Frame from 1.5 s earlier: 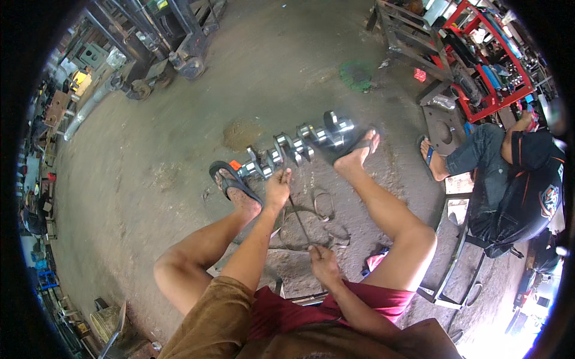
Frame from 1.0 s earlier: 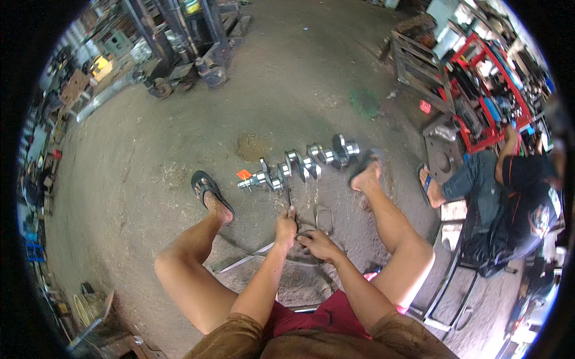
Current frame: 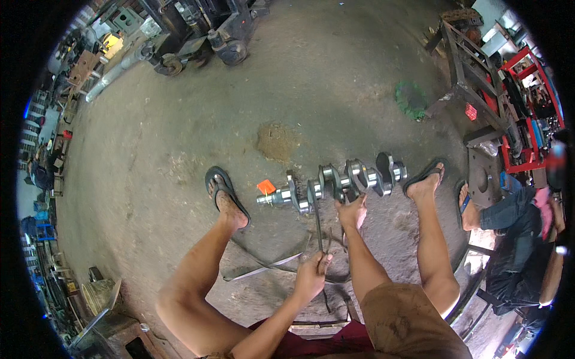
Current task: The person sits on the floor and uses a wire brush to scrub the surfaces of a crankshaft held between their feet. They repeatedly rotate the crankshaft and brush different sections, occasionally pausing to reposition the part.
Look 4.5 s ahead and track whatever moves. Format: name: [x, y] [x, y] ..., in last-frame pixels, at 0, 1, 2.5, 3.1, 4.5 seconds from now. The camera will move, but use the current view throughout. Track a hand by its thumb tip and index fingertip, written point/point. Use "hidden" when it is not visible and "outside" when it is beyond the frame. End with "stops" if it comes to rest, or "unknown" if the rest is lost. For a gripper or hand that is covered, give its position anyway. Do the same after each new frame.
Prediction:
steel crankshaft: [334, 182] [330, 204] [338, 153] stops
long grey abrasive strip: [318, 223] [317, 231] [321, 189] [316, 185] [322, 196]
left hand: [330, 256]/[324, 264] [336, 270]/[332, 279] [325, 204]/[323, 214] [322, 222]/[326, 227] [323, 186]/[319, 198]
right hand: [336, 203]/[361, 195] [344, 203]/[363, 198] [338, 236]/[334, 236] [325, 216]/[322, 219] [326, 252]/[323, 255]

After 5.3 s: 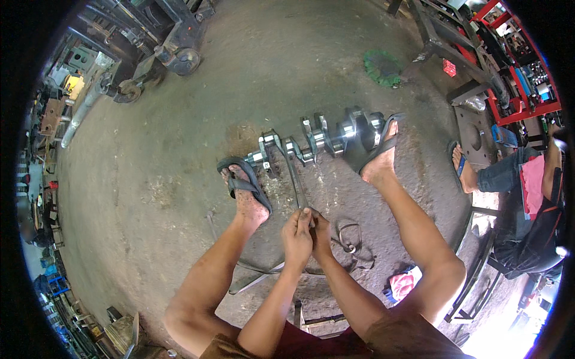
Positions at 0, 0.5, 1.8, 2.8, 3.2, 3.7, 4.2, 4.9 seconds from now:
long grey abrasive strip: [294, 178] [304, 196] [302, 188] [304, 194] [296, 173] [299, 179] stops
left hand: [304, 210]/[308, 223] [286, 145]/[292, 154] [282, 138]/[287, 147] [293, 172]/[299, 182] [306, 228]/[313, 239] [299, 197]/[304, 206] [279, 151]/[288, 170] [295, 191]/[304, 195]
right hand: [309, 217]/[304, 216] [329, 270]/[328, 265] [321, 258]/[321, 256] [326, 262]/[325, 257] [301, 199]/[301, 198] [320, 238]/[319, 235] [308, 227]/[308, 226] [321, 244]/[320, 244]

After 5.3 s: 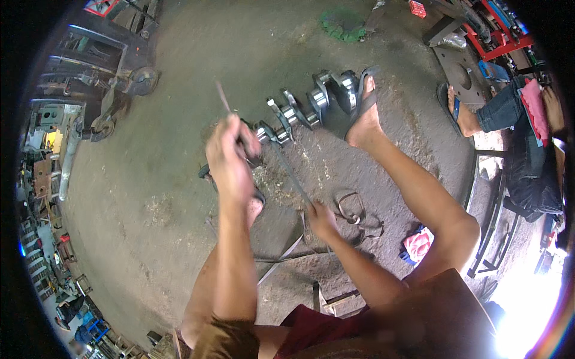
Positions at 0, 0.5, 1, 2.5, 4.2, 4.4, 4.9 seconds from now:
long grey abrasive strip: [284, 162] [281, 158] [305, 184] [405, 276] [396, 320] [368, 223] [305, 147]
left hand: [232, 125]/[247, 138] [291, 190]/[302, 194] [257, 119]/[264, 128] [352, 277]/[349, 272] [356, 317]/[345, 300] [351, 206]/[341, 197] [266, 98]/[262, 93]
right hand: [309, 208]/[310, 208] [307, 193]/[302, 196] [355, 248]/[355, 248] [465, 275]/[464, 274] [421, 354]/[412, 342] [396, 252]/[391, 245] [321, 166]/[321, 167]

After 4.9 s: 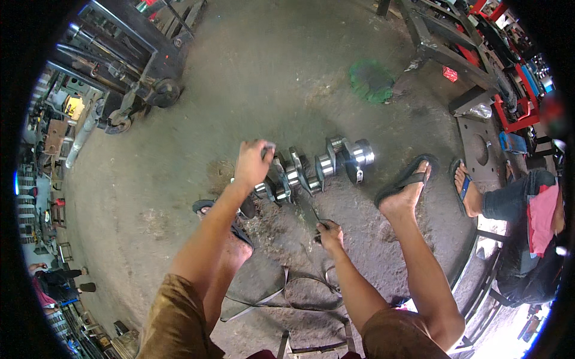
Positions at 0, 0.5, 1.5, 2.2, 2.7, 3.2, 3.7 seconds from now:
long grey abrasive strip: [304, 206] [301, 199] [299, 188] [299, 217] [295, 214] [292, 216] [299, 215]
left hand: [274, 153]/[272, 146] [281, 157]/[276, 158] [248, 93]/[245, 99] [246, 213]/[238, 217] [259, 202]/[242, 211] [248, 225]/[238, 227] [301, 270]/[303, 284]
right hand: [317, 225]/[318, 224] [304, 210]/[307, 210] [325, 256]/[325, 262] [321, 248]/[325, 247] [315, 255]/[320, 252] [304, 228]/[299, 228] [312, 237]/[306, 241]

